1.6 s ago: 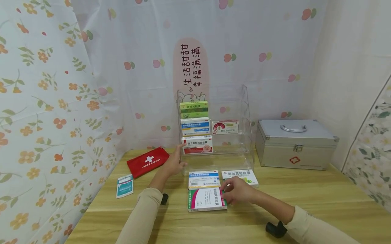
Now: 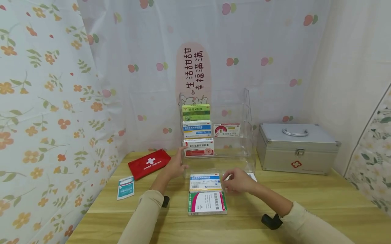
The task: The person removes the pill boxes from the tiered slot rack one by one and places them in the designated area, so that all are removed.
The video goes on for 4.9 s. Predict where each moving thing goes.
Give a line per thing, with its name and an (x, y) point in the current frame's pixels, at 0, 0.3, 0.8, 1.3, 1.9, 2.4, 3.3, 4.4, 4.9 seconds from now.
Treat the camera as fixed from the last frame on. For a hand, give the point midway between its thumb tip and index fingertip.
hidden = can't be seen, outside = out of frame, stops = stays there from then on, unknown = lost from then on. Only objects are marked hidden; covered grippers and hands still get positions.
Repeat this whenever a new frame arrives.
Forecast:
right hand: (225, 184) (225, 177) (224, 167) (222, 157) (213, 151) (209, 148) (210, 150) (209, 144) (214, 142)

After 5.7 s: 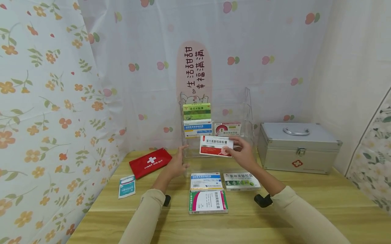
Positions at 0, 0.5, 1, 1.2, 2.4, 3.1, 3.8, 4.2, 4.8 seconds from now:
white and red pill box: (216, 146) (222, 151) (228, 163) (232, 169) (252, 193) (251, 199) (247, 198) stops
right hand: (229, 144) (237, 148) (243, 159) (246, 164) (265, 185) (265, 192) (261, 194) (261, 194) (262, 188)

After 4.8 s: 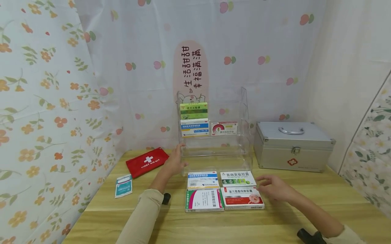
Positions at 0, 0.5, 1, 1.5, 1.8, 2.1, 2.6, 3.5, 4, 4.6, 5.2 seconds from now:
right hand: (258, 186) (252, 174) (247, 161) (244, 148) (240, 143) (238, 139) (234, 133) (234, 129) (232, 130) (234, 128) (238, 121)

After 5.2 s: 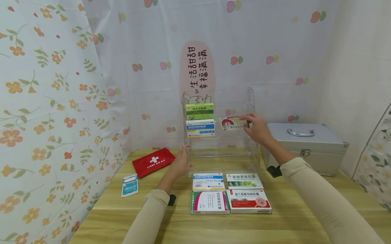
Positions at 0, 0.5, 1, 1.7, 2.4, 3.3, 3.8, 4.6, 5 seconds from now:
white pill box with red swirl: (233, 124) (235, 129) (232, 141) (227, 168) (222, 200) (218, 227) (215, 227) (211, 224) (211, 222)
right hand: (245, 122) (247, 129) (245, 141) (242, 168) (237, 197) (233, 223) (230, 227) (226, 224) (224, 222)

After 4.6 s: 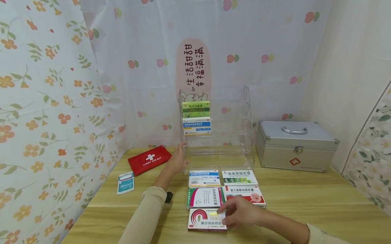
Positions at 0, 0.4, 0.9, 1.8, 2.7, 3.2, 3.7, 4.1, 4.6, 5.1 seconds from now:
right hand: (222, 219) (220, 217) (219, 214) (221, 199) (215, 154) (213, 134) (209, 127) (207, 128) (207, 129) (211, 125)

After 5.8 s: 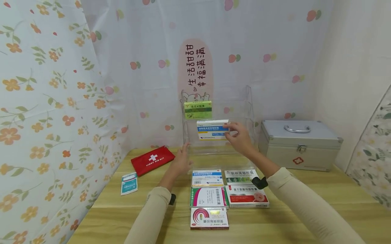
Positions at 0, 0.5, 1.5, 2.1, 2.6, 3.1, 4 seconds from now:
blue and white pill box with yellow patch: (213, 130) (223, 141) (242, 177) (251, 199) (254, 212) (253, 219) (253, 219)
right hand: (226, 130) (239, 143) (261, 174) (266, 195) (269, 207) (270, 213) (269, 207)

